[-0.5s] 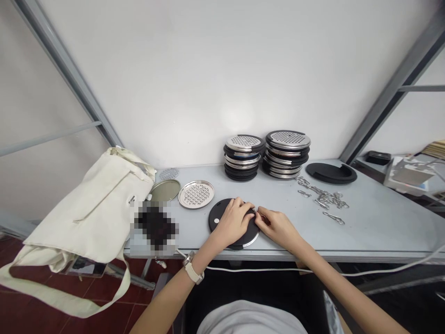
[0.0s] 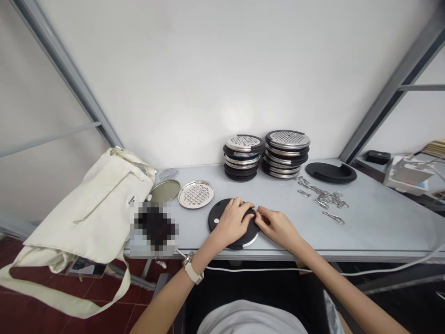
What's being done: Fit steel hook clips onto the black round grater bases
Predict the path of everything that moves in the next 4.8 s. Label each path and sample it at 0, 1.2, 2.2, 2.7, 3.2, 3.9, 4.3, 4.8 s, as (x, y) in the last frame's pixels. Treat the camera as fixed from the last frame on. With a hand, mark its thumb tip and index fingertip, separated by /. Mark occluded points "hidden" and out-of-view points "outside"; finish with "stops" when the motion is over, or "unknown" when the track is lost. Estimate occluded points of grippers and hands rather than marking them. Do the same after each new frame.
left hand: (252, 214)/(256, 208) (187, 195)/(182, 211) (252, 215)/(257, 209) (253, 215)/(262, 207) stops

